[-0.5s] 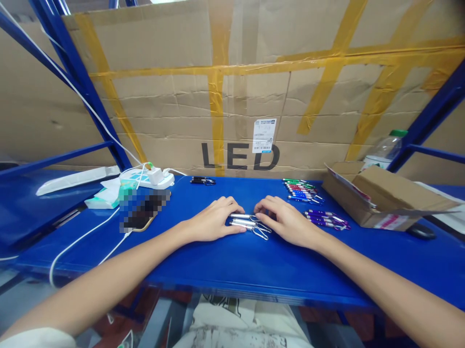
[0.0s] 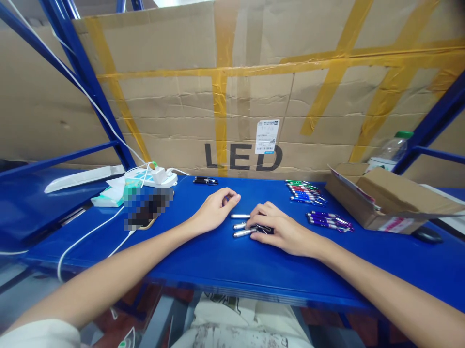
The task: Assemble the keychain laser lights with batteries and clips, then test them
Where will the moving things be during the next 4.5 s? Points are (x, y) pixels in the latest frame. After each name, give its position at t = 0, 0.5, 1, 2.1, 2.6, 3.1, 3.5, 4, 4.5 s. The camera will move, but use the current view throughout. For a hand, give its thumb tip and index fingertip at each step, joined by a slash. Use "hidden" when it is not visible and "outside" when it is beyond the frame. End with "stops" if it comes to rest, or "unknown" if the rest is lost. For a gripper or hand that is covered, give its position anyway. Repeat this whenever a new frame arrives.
silver keychain laser light: (246, 232) (261, 205) (261, 210) (265, 205) (266, 203) (262, 208) (264, 206) (264, 204) (260, 210)
left hand: (242, 195)/(239, 200) (231, 182)/(238, 192) (222, 172)/(237, 181) (215, 169)/(236, 177) (212, 168)/(235, 175) stops
right hand: (252, 235)/(247, 233) (262, 209)/(253, 204) (260, 213)/(254, 214) (264, 209)/(255, 206) (265, 207)/(256, 199) (262, 211)/(250, 203) (264, 209)/(252, 203) (264, 208)/(253, 200) (261, 214)/(251, 207)

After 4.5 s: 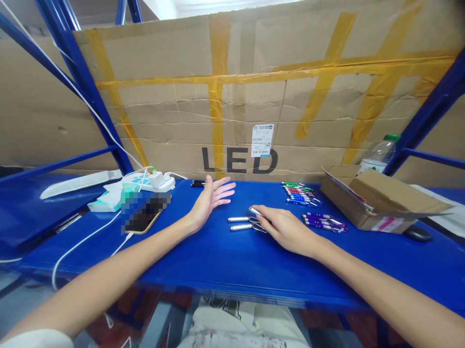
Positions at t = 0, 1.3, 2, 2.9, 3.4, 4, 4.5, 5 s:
silver keychain laser light: (257, 213) (249, 241) (253, 247) stops
silver keychain laser light: (240, 227) (240, 227) (254, 215) (261, 210) stops
left hand: (210, 171)/(233, 176) (223, 177)/(236, 183) (221, 176)/(235, 184) (218, 174)/(234, 182) stops
right hand: (258, 216)/(248, 210) (249, 238)/(253, 239) (256, 215)/(253, 215) (260, 212)/(257, 217) (259, 218)/(258, 223) (261, 216)/(257, 217) (261, 214)/(253, 210) (261, 216)/(255, 214)

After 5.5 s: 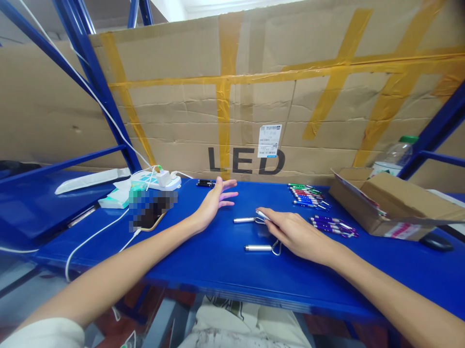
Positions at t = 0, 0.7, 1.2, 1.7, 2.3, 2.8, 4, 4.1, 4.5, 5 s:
silver keychain laser light: (264, 216) (265, 215) (265, 215) (265, 217) (257, 236) stops
silver keychain laser light: (244, 220) (244, 220) (244, 220) (244, 220) (244, 220) (254, 227) (267, 215) (267, 214) (268, 214) (274, 208)
right hand: (265, 221)/(256, 220) (266, 219)/(256, 214) (265, 220)/(255, 213) (264, 221)/(257, 217) (263, 219)/(253, 219) (260, 227)/(257, 227) (266, 216)/(264, 220) (266, 215)/(265, 219) (267, 215)/(267, 218) (271, 210)/(270, 212)

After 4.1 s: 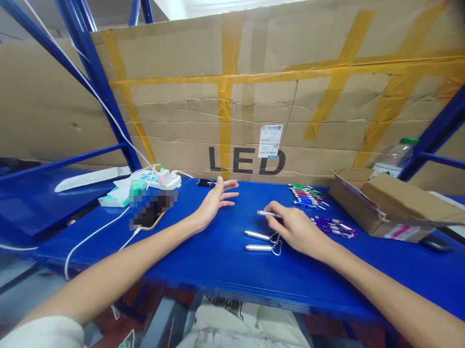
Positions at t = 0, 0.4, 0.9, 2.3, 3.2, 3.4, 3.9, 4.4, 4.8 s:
silver keychain laser light: (267, 214) (268, 214) (274, 208) (264, 211) (265, 209) (265, 210) (265, 211) (263, 216) (260, 229)
left hand: (221, 174)/(239, 181) (221, 174)/(239, 182) (223, 174)/(239, 181) (222, 174)/(240, 181) (221, 173)/(240, 181) (221, 174)/(240, 181) (221, 174)/(240, 181) (222, 174)/(240, 182) (249, 203)/(251, 204)
right hand: (266, 215)/(265, 219) (267, 215)/(267, 218) (271, 210)/(270, 212) (267, 216)/(254, 207) (268, 214)/(256, 205) (268, 214)/(256, 206) (268, 215)/(256, 207) (264, 219)/(256, 214) (271, 216)/(263, 218)

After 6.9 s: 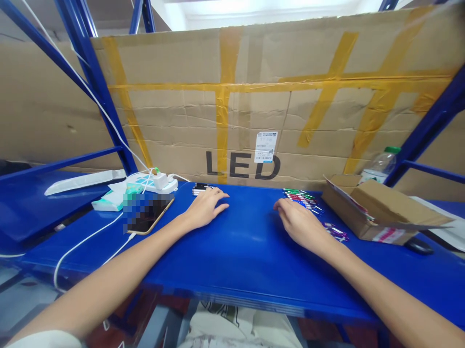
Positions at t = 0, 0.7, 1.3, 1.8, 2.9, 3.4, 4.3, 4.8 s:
purple keychain laser light: hidden hidden (294, 220) (264, 206) (265, 220) (305, 232) (275, 233) (258, 232)
bunch of purple keychain laser lights: (335, 232) (335, 232) (335, 232) (335, 232) (335, 232) (314, 234) (274, 226) (258, 223)
left hand: (228, 204)/(229, 197) (236, 216)/(239, 210) (236, 216)/(241, 209) (237, 195)/(239, 198) (234, 187)/(237, 189) (237, 194)/(238, 191) (237, 193)/(238, 190) (244, 212)/(244, 206)
right hand: (281, 209)/(275, 212) (306, 227)/(306, 225) (291, 223)/(299, 227) (262, 206)/(256, 207) (263, 222)/(260, 223) (307, 239)/(312, 237) (276, 238)/(275, 227) (258, 237)/(256, 222)

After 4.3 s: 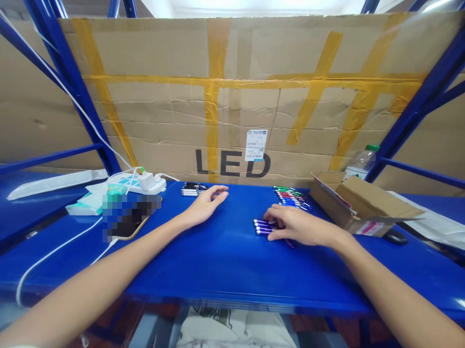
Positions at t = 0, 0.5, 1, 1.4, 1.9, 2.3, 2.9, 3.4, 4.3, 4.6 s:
purple keychain laser light: (266, 231) (249, 231) (244, 230) (243, 231) (242, 231) (243, 235) (253, 212) (255, 212) (246, 219) (240, 210)
bunch of purple keychain laser lights: (264, 225) (250, 223) (244, 224) stops
left hand: (228, 192)/(229, 189) (235, 211)/(235, 205) (240, 238)/(239, 216) (239, 233)/(238, 219) (238, 232)/(236, 218) (235, 205)/(235, 203) (232, 194)/(234, 195) (230, 190)/(234, 196) (244, 217)/(240, 216) (237, 212)/(238, 208)
right hand: (267, 237)/(266, 226) (250, 237)/(247, 221) (248, 233)/(248, 222) (250, 236)/(249, 222) (248, 234)/(249, 223) (248, 238)/(246, 234) (252, 218)/(248, 216) (253, 216)/(246, 210) (250, 221)/(249, 222) (257, 209)/(252, 213)

